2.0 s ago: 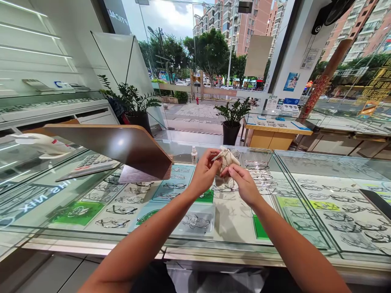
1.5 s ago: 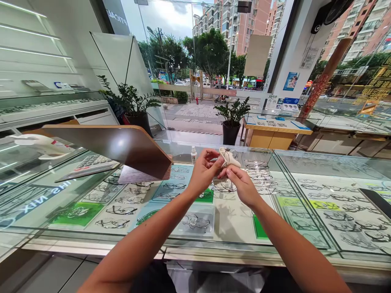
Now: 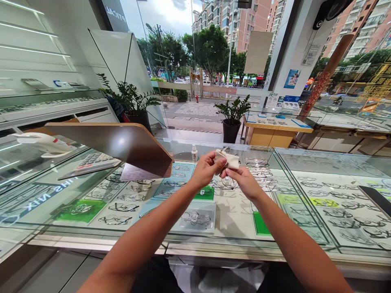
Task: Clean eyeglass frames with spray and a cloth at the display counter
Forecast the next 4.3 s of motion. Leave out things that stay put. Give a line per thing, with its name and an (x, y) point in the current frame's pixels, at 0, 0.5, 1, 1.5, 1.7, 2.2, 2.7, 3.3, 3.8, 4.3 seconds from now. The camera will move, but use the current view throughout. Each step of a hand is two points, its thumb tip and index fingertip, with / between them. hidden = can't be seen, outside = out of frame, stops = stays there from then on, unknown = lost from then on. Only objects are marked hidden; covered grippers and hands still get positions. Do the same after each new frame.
beige cleaning cloth: (229, 160) (223, 160) (228, 175) (227, 176) (227, 177) (232, 173) (234, 176) (228, 175) (230, 175) (208, 161)
thin rose-gold eyeglasses: (225, 167) (234, 165) (232, 169) (231, 169) (231, 169) (232, 167) (231, 170) (231, 171) (230, 166) (231, 161)
left hand: (228, 159)/(226, 163) (219, 150)/(222, 155) (233, 162)/(232, 173) (234, 164)/(233, 172) (234, 164)/(234, 173) (239, 172)/(239, 167) (234, 166)/(235, 172) (231, 161)/(234, 170) (232, 162)/(234, 168) (211, 145)/(212, 151)
right hand: (225, 169)/(222, 178) (236, 161)/(232, 165) (239, 158)/(233, 161) (234, 160)/(228, 160) (233, 161)/(227, 160) (235, 159)/(230, 160) (235, 160)/(229, 160) (234, 160)/(234, 163) (232, 162)/(232, 163) (244, 153)/(244, 155)

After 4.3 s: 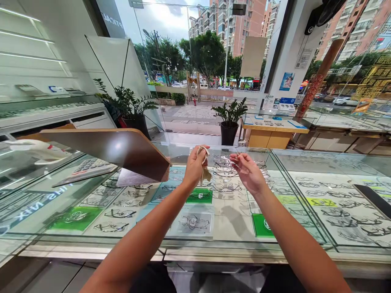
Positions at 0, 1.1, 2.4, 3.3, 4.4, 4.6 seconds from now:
beige cleaning cloth: (205, 164) hidden (193, 121) (196, 124) stops
thin rose-gold eyeglasses: (228, 164) (223, 167) (227, 119) stops
left hand: (207, 148)/(208, 154) (226, 173)/(221, 155) (219, 122)/(205, 110) (222, 126)/(207, 117) stops
right hand: (240, 156)/(240, 158) (231, 170)/(234, 174) (238, 136)/(246, 118) (241, 126)/(246, 117) (243, 128)/(248, 120) (243, 129)/(247, 120)

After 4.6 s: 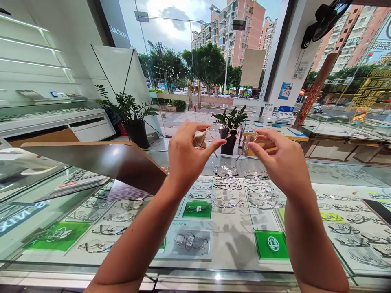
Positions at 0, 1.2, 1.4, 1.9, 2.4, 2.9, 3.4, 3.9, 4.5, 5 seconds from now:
beige cleaning cloth: (199, 139) (205, 143) (205, 144) (201, 138) (199, 137) (196, 144) (196, 142) (198, 142) (210, 145) (215, 146)
left hand: (226, 141)/(212, 130) (230, 142)/(216, 129) (230, 142)/(217, 130) (227, 141)/(213, 130) (223, 138)/(210, 125) (219, 139)/(205, 124) (219, 139)/(204, 124) (220, 138)/(206, 123) (227, 145)/(224, 125) (228, 146)/(231, 124)
right hand: (249, 143)/(252, 133) (250, 145)/(251, 134) (251, 145)/(251, 134) (251, 142)/(253, 133) (254, 138)/(250, 126) (256, 133)/(250, 127) (255, 133)/(252, 132) (256, 133)/(250, 128) (248, 140)/(245, 138) (245, 144)/(241, 148)

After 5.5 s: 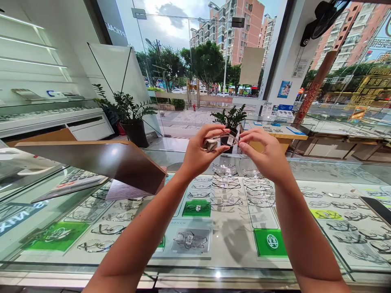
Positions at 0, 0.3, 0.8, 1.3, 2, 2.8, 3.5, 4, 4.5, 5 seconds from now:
beige cleaning cloth: (210, 146) (209, 147) (219, 149) (215, 147) hidden hidden hidden (226, 169) (211, 160) (211, 161)
thin rose-gold eyeglasses: (232, 140) (233, 145) (230, 137) (229, 145) (231, 177) hidden hidden hidden hidden hidden
dark-framed eyeglasses with tag: hidden hidden hidden hidden hidden hidden (232, 173) (235, 173) (226, 145) (228, 146)
left hand: (232, 149)/(225, 129) (233, 153)/(225, 134) (236, 146)/(234, 149) (230, 145)/(226, 151) (227, 190)/(227, 189) (227, 192)/(227, 190) (226, 182)/(227, 183) (230, 172)/(228, 174) (230, 141)/(222, 144) (233, 142)/(224, 146)
right hand: (240, 144)/(240, 147) (238, 148)/(238, 150) (239, 142)/(237, 144) (236, 143)/(236, 153) (243, 140)/(248, 154) (241, 142)/(247, 157) (241, 142)/(247, 157) (243, 141)/(249, 158) (235, 146)/(235, 148) (233, 147)/(234, 150)

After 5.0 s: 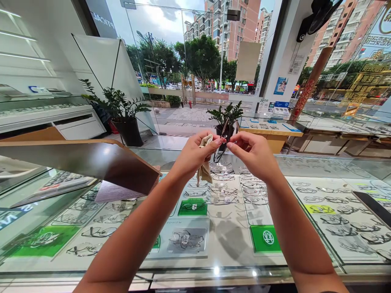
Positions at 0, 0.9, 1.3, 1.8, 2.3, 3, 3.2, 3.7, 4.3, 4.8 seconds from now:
beige cleaning cloth: (205, 160) (205, 156) (202, 148) (194, 145) (197, 150) (194, 153) (192, 151) (200, 156) (193, 174) (180, 193)
dark-framed eyeglasses with tag: (222, 144) (225, 144) (227, 145) (221, 141) (222, 138) (221, 130) (220, 117) (231, 125) (233, 136) (251, 159)
left hand: (227, 140)/(218, 144) (227, 143)/(222, 145) (221, 143)/(218, 147) (211, 147)/(208, 150) (221, 142)/(215, 146) (214, 133)/(210, 137) (208, 126)/(203, 131) (221, 135)/(216, 139) (223, 145)/(223, 143) (199, 176)/(202, 170)
right hand: (227, 146)/(228, 148) (233, 146)/(232, 147) (241, 144)/(240, 146) (250, 143)/(249, 146) (228, 150)/(222, 140) (233, 151)/(232, 145) (233, 155)/(232, 150) (221, 151)/(221, 138) (221, 153)/(217, 145) (238, 169)/(235, 170)

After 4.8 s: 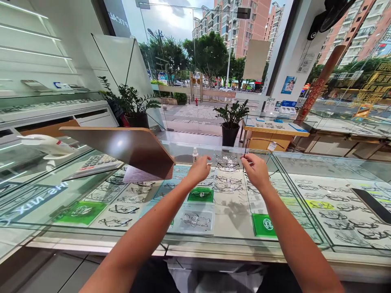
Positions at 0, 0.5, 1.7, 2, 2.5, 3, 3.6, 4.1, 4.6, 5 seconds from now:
beige cleaning cloth: (204, 163) (194, 176) (194, 176) (194, 176) (194, 176) (194, 176) (194, 176) (194, 176) (194, 176) (198, 183)
dark-framed eyeglasses with tag: (255, 151) (251, 155) (235, 166) (230, 168) (229, 170) (233, 165) stops
small spray bottle: (195, 155) (195, 155) (208, 162) (218, 166) (218, 167) (223, 173) (200, 154) (193, 156) stops
left hand: (208, 165)/(211, 161) (203, 166)/(204, 162) (205, 147)/(210, 167) (221, 159)/(220, 171) (221, 160)/(218, 170) (231, 172)/(232, 176) (203, 156)/(203, 155) (196, 158)/(194, 156) (201, 154)/(197, 146) (204, 170)/(200, 170)
right hand: (243, 159)/(240, 161) (244, 160)/(240, 163) (232, 166)/(228, 172) (228, 169)/(224, 177) (225, 172)/(220, 180) (234, 164)/(227, 170) stops

